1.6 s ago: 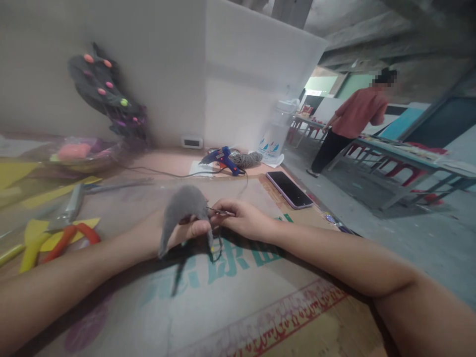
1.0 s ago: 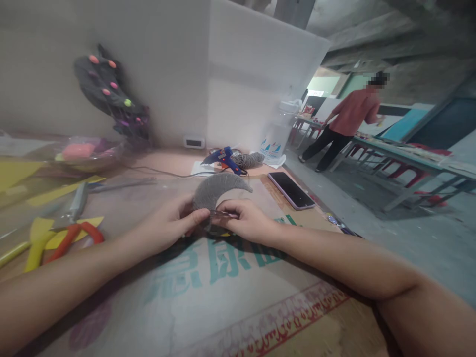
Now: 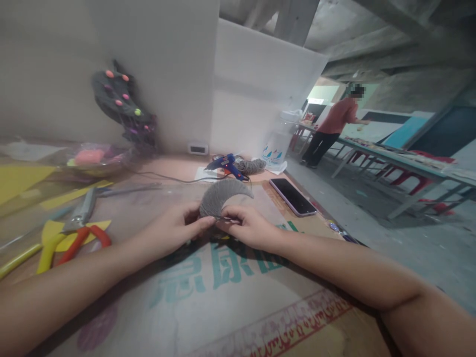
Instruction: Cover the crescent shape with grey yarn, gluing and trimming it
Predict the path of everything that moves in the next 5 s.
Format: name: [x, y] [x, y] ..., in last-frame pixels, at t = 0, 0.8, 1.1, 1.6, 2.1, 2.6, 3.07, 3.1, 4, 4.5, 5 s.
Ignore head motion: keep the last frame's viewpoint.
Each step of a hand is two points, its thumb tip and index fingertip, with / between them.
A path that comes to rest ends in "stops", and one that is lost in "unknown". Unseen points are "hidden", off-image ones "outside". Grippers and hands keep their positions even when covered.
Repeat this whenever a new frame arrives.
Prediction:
right hand: [215, 224]/[227, 229] [214, 226]/[222, 231] [215, 226]/[221, 230] [215, 226]/[225, 231] [216, 224]/[221, 230] [213, 225]/[224, 232] [216, 223]/[224, 232] [217, 222]/[224, 231] [218, 220]/[228, 228] [220, 220]/[229, 228] [228, 218]/[219, 211]

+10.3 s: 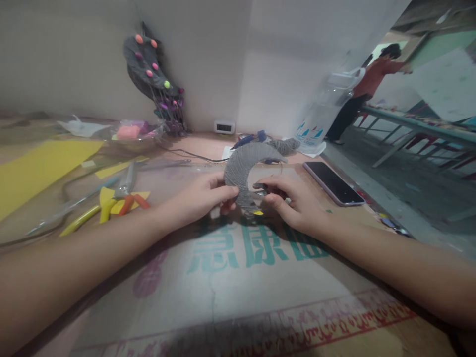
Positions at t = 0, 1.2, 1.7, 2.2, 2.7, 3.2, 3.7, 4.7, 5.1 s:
grey yarn-wrapped crescent: [239, 165] [240, 167] [238, 166] [244, 168] [244, 166] [243, 172] [237, 163] [238, 162] [229, 150]
pink thread snips: [262, 191] [273, 192] [272, 194] [271, 195] [273, 203] [273, 204] [258, 196] [257, 196] [268, 173]
left hand: [240, 192]/[235, 199] [244, 198]/[242, 209] [243, 208]/[241, 211] [245, 188]/[237, 204] [246, 191]/[237, 209] [245, 190]/[236, 206] [241, 181]/[235, 200] [240, 183]/[235, 202] [233, 171]/[229, 190]
right hand: [262, 197]/[255, 190] [256, 196]/[264, 208] [255, 198]/[262, 208] [255, 198]/[265, 210] [253, 210]/[260, 211] [251, 210]/[258, 209] [265, 197]/[255, 193] [263, 197]/[255, 196] [273, 178]/[266, 167]

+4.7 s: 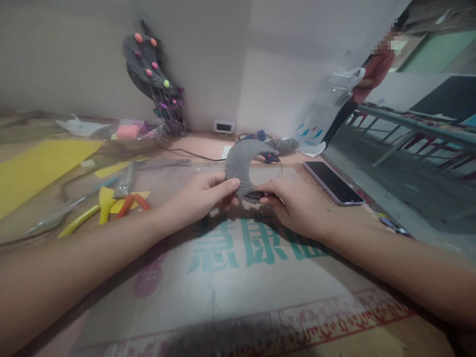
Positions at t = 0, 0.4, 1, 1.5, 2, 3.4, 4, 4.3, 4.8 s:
grey yarn-wrapped crescent: [238, 162] [229, 150] [261, 168] [216, 183] [202, 155] [182, 144] [186, 145] stops
pink thread snips: [257, 195] [267, 174] hidden hidden [256, 177] stops
grey yarn skein: [283, 146] [283, 146] [283, 146] [283, 146] [283, 146] [283, 146] [299, 163] [292, 167] [292, 146]
left hand: [240, 183]/[235, 201] [233, 171]/[229, 190] [241, 186]/[241, 192] [251, 188]/[250, 198] [228, 164]/[226, 185] [213, 152]/[214, 169] [213, 153]/[216, 173] [214, 155]/[217, 174] [218, 155]/[218, 175]
right hand: [263, 197]/[255, 196] [273, 178]/[266, 167] [255, 203]/[257, 200] [251, 192]/[253, 183] [248, 200]/[251, 187] [311, 160]/[312, 166] [389, 105]/[353, 112] [322, 143]/[302, 137] [307, 155]/[301, 142]

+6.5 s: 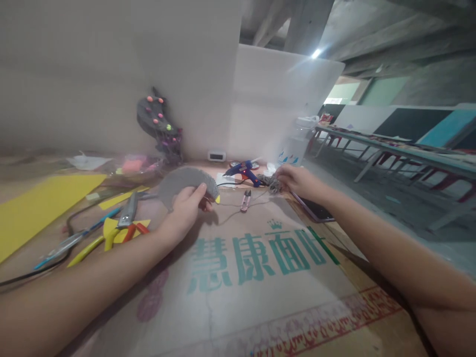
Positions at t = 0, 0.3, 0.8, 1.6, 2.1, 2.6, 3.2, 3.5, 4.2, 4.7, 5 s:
blue hot glue gun: [244, 171] [244, 171] [244, 171] [244, 170] [250, 164] [252, 179] [255, 210] stops
right hand: [281, 177]/[276, 179] [299, 153]/[295, 152] unknown

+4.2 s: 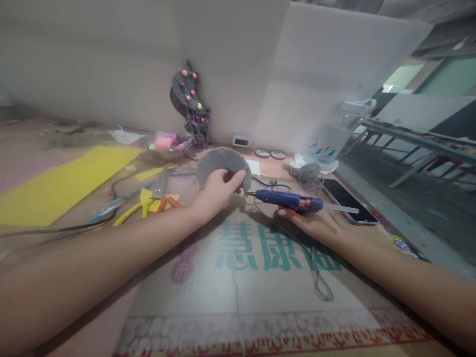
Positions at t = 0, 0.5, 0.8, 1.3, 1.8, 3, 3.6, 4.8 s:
blue hot glue gun: [289, 201] [288, 201] [288, 201] [288, 201] hidden [261, 154] [263, 154] [264, 156]

